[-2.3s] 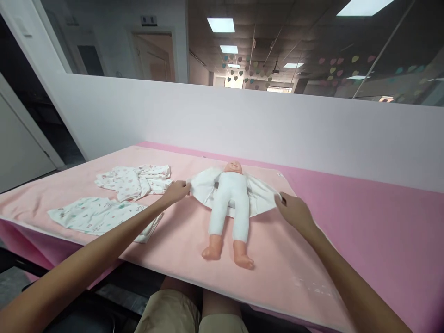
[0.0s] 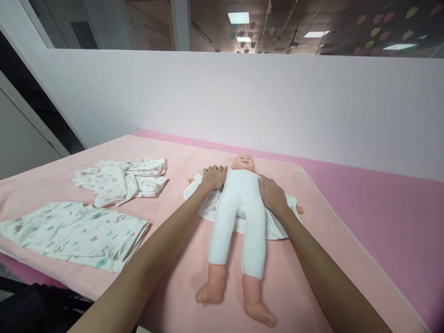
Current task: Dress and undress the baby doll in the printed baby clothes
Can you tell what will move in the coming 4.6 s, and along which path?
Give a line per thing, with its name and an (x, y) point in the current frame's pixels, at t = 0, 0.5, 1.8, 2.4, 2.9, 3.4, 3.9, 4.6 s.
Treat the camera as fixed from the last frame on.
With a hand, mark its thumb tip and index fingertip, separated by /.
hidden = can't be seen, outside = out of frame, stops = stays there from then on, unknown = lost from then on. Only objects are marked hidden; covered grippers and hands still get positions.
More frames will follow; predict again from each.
white baby pants with green print: (80, 235) (80, 235) outside (184, 318) outside outside (257, 202) (261, 198)
left hand: (226, 170)/(223, 170) (181, 219)/(176, 200) unknown
right hand: (260, 178)/(256, 176) (286, 292)/(271, 262) unknown

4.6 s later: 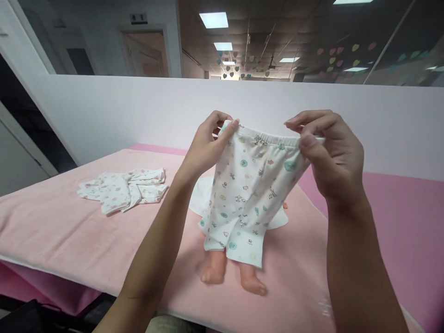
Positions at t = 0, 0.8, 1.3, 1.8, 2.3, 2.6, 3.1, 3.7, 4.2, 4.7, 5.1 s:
white baby pants with green print: (250, 192) (274, 213) (249, 216) (243, 217) (254, 208) (277, 178) (281, 174) (288, 177) (280, 173) (278, 178) (270, 188)
left hand: (241, 118)/(235, 128) (262, 147)/(245, 152) (260, 118)/(251, 145) (266, 127)/(257, 139) (254, 146)/(247, 152) (261, 176)/(258, 165) (258, 145)/(258, 159) (260, 152)/(262, 156) (256, 127)/(266, 144) (272, 149)/(268, 152) (263, 167)/(258, 160)
right hand: (300, 136)/(300, 142) (345, 165)/(323, 177) (260, 194)/(246, 175) (247, 237)/(225, 210) (257, 234)/(232, 207) (282, 148)/(261, 137) (282, 165)/(258, 150) (301, 161)/(300, 175) (302, 141)/(303, 166) (275, 148)/(280, 158) (265, 160)/(263, 156)

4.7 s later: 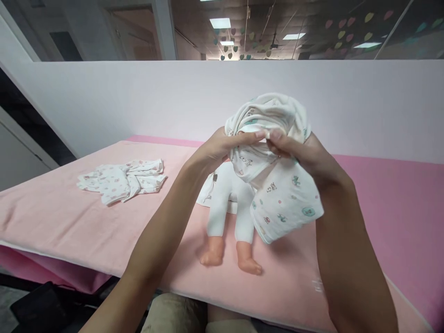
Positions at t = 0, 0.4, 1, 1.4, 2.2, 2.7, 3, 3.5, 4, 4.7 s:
white baby pants with green print: (274, 162) (266, 173) (234, 294) (228, 297) (236, 268) (238, 252) (240, 256) (240, 254) (226, 245) (228, 246)
baby doll: (232, 205) (232, 205) (232, 205) (232, 205) (230, 198) (233, 194) stops
left hand: (268, 131)/(265, 135) (259, 151)/(255, 145) (207, 277)/(204, 261) (198, 274)/(197, 268) (208, 238)/(214, 232) (207, 226)/(211, 216) (248, 208)/(241, 207) (235, 221)/(239, 215) (240, 200)/(240, 205) (237, 210)/(240, 207)
right hand: (271, 129)/(276, 141) (261, 145)/(260, 141) (215, 268)/(213, 255) (212, 262)/(206, 251) (230, 239)/(223, 226) (240, 214)/(239, 210) (245, 209)/(245, 212) (243, 200)/(245, 208) (242, 234)/(229, 223) (240, 246)/(231, 235)

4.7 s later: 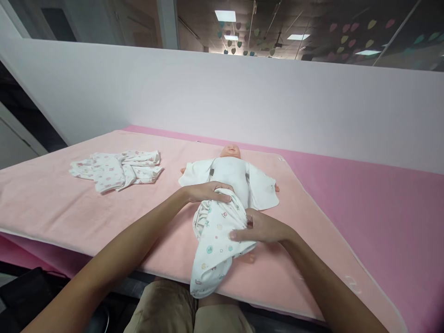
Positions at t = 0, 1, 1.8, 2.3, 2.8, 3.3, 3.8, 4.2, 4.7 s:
white baby pants with green print: (221, 236) (222, 227) (227, 223) (226, 220) (227, 217) (228, 216) (230, 217) (228, 216) (236, 245)
left hand: (232, 201)/(235, 200) (235, 201)/(242, 199) (231, 206)/(241, 200) (230, 204)/(239, 202) (216, 224)/(238, 208) (227, 207)/(239, 200) (221, 219)/(227, 209) (225, 213)/(226, 210) (232, 239)/(243, 224)
right hand: (232, 235)/(225, 225) (234, 212)/(228, 214) (242, 225)/(229, 214) (237, 229)/(226, 216) (242, 203)/(241, 209) (245, 208)/(240, 213) (245, 201)/(248, 214) (237, 205)/(231, 202) (238, 248)/(244, 244)

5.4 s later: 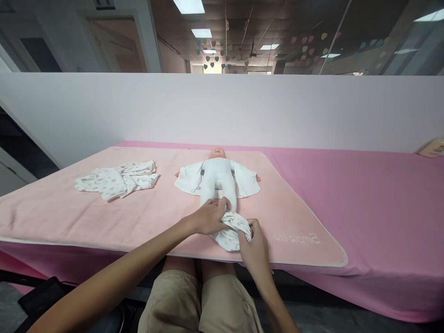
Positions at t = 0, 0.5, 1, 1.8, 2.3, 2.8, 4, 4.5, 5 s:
white baby pants with green print: (232, 231) (229, 220) (224, 215) (219, 205) (218, 200) (217, 188) (218, 195) stops
baby doll: (218, 185) (218, 185) (218, 185) (216, 182) (217, 179) (217, 176) (216, 182) stops
left hand: (229, 228)/(228, 211) (226, 214)/(223, 202) (222, 211)/(221, 198) (209, 186)/(202, 192) (205, 178)/(203, 189) (205, 163)/(202, 170) (205, 160)/(207, 168) (212, 155)/(209, 162) (206, 156)/(205, 165)
right hand: (241, 231)/(242, 228) (238, 212)/(233, 208) (230, 212)/(230, 205) (228, 181)/(234, 188) (233, 177)/(235, 185) (236, 161)/(240, 166) (228, 160)/(232, 168) (222, 156)/(229, 163) (227, 157)/(229, 166)

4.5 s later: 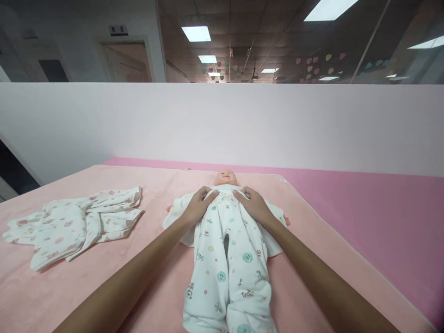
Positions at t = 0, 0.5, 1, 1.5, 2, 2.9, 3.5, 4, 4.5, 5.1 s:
white baby pants with green print: (228, 259) (227, 257) (228, 254) (230, 257) (229, 256) (226, 252) (223, 279) (223, 298) (225, 316) (232, 280)
left hand: (220, 189)/(214, 196) (211, 190)/(208, 201) (221, 188)/(215, 193) (214, 190)/(210, 197) (210, 187)/(209, 194) (186, 330)/(184, 317) outside outside outside outside
right hand: (235, 189)/(245, 199) (243, 191)/(245, 203) (232, 188)/(239, 195) (241, 193)/(250, 201) (244, 189)/(250, 199) outside/(223, 326) outside outside outside outside

